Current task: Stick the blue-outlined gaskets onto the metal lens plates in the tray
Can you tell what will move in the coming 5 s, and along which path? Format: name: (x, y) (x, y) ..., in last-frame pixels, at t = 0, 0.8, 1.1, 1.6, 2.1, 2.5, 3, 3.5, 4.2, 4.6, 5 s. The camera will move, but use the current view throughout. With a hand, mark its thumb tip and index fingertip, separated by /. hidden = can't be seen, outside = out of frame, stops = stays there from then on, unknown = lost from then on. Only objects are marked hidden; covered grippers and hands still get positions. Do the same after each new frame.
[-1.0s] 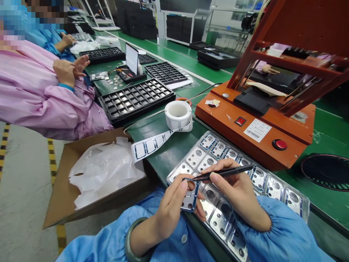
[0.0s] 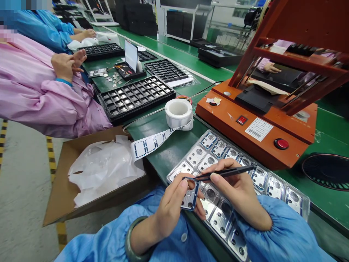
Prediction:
metal lens plate: (189, 195) (190, 198) (190, 198) (190, 198) (190, 197) (189, 197) (190, 198) (191, 198) (191, 199) stops
black tweezers: (225, 172) (222, 173) (222, 173) (223, 174) (224, 175) (224, 176) (224, 175) (224, 176) (226, 179) (228, 181) (233, 197)
left hand: (186, 179)/(196, 184) (187, 183)/(195, 179) (186, 180)/(195, 179) (187, 180)/(193, 182) (184, 180)/(193, 182) (185, 181)/(194, 182) (186, 181)/(194, 183) (188, 180)/(195, 184) (188, 181)/(195, 185) (186, 180)/(195, 188) (192, 180)/(195, 194)
right hand: (211, 174)/(216, 172) (210, 173)/(214, 172) (210, 173)/(214, 172) (210, 174)/(214, 173) (209, 175)/(214, 173) (210, 177)/(215, 175) (211, 176)/(216, 174) (211, 176)/(216, 175) (211, 178)/(217, 178) (210, 182)/(216, 180) (210, 194)/(217, 194)

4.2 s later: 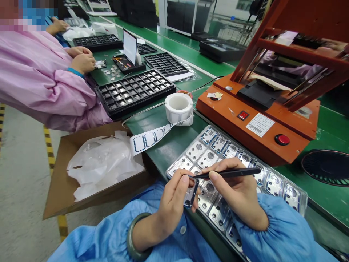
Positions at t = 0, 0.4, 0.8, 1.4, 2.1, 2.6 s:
black tweezers: (227, 173) (228, 175) (233, 190) (240, 204) (235, 185) (234, 181)
left hand: (188, 175)/(195, 179) (185, 174)/(195, 182) (192, 174)/(194, 188) (190, 174)/(193, 186) (186, 173)/(194, 182) (191, 176)/(193, 183)
right hand: (211, 172)/(217, 172) (210, 175)/(216, 174) (210, 188)/(217, 187) (211, 194)/(219, 196) (213, 183)/(220, 181) (213, 180)/(219, 180)

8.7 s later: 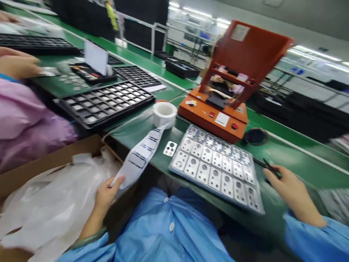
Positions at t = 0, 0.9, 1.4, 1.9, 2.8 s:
black tweezers: (268, 167) (263, 190) (263, 190) hidden hidden
blue-handled cutters: hidden (277, 179) (225, 186) (153, 195) (147, 199)
left hand: (124, 178)/(121, 183) (126, 173)/(124, 179) (132, 178)/(127, 178) (131, 181)/(127, 180) (133, 195)/(136, 189)
right hand: (263, 169)/(265, 168) (277, 184)/(276, 176) unknown

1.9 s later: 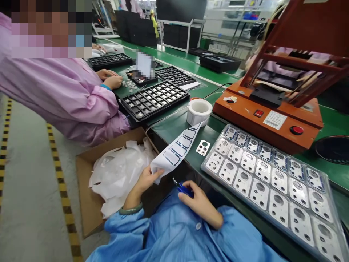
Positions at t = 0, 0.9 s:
left hand: (165, 171)/(161, 169) (166, 183)/(168, 178)
right hand: (179, 195)/(181, 190) (175, 194)/(172, 192)

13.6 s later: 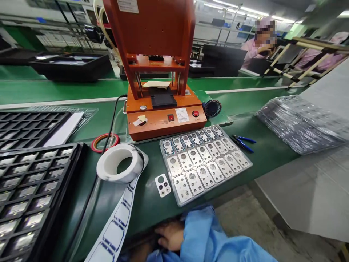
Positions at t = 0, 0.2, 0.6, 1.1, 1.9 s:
right hand: (157, 247)/(153, 234) (161, 253)/(153, 238) (186, 255)/(172, 246) (189, 202)/(181, 188) (171, 219)/(167, 204)

